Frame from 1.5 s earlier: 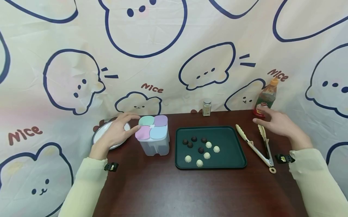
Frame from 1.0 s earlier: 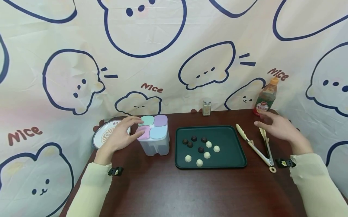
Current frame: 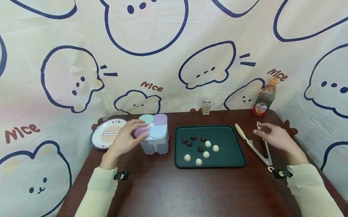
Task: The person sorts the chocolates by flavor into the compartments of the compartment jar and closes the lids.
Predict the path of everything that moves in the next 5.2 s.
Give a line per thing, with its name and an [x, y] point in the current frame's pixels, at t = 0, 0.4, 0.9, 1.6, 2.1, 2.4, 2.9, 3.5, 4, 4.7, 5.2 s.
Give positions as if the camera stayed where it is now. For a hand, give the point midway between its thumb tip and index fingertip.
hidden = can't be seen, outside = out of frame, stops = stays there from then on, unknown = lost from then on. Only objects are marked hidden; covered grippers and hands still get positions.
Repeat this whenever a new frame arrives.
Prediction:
right hand: [253, 127] [255, 132] [253, 134] [242, 128] [234, 126] [232, 126] [227, 125] [214, 126] [203, 127] [187, 130] [178, 131]

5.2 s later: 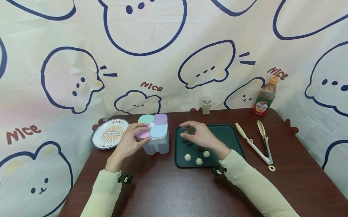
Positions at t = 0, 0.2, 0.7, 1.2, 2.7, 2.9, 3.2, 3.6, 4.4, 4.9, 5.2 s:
right hand: [177, 131] [174, 131] [166, 132] [162, 132] [159, 133] stops

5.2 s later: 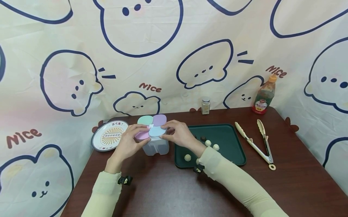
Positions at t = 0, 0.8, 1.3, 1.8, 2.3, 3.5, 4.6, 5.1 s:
light blue jar lid: [157, 131] [157, 131] [157, 128] [156, 125] stops
right hand: [158, 133] [159, 131] [164, 128] [173, 125] [182, 124] [214, 125] [246, 130] [253, 135]

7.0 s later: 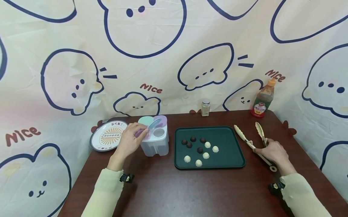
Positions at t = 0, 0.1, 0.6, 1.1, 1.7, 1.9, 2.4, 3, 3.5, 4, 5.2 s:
metal tongs with cream tips: [258, 146] [258, 146] [259, 144] [258, 143] [257, 139] [254, 137] [247, 135] [238, 135] [228, 136] [217, 139] [203, 144]
right hand: [257, 146] [257, 144] [257, 143] [259, 141] [255, 138] [252, 137] [244, 135] [236, 135] [226, 136] [216, 140] [200, 145]

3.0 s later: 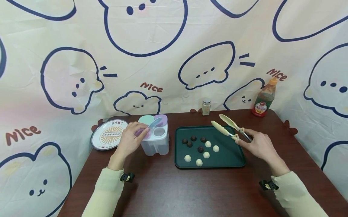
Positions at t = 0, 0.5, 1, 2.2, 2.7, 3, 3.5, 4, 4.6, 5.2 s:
metal tongs with cream tips: [239, 134] [229, 136] [218, 139] [203, 144] [202, 143] [202, 143] [202, 144] [206, 141] [204, 137] [199, 134]
dark chocolate ball: [184, 142] [184, 142] [184, 142] [184, 142] [185, 140] [185, 140] [185, 139] [187, 134] [182, 128] [176, 125]
right hand: [237, 135] [226, 136] [216, 139] [201, 144] [199, 144] [199, 144] [200, 144] [204, 142] [202, 138] [197, 136]

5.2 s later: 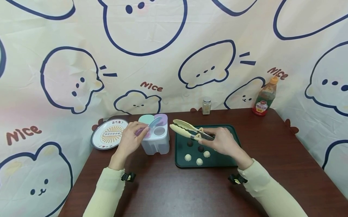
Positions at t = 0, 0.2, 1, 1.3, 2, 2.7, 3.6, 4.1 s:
metal tongs with cream tips: [199, 134] [196, 134] [186, 135] [186, 135] [193, 135] [205, 140] [209, 146] [209, 146]
dark chocolate ball: [176, 124] [173, 125] [162, 127] [161, 128] hidden hidden hidden hidden
right hand: [197, 136] [194, 136] [183, 137] [183, 137] [191, 136] [203, 142] [206, 147] [206, 148]

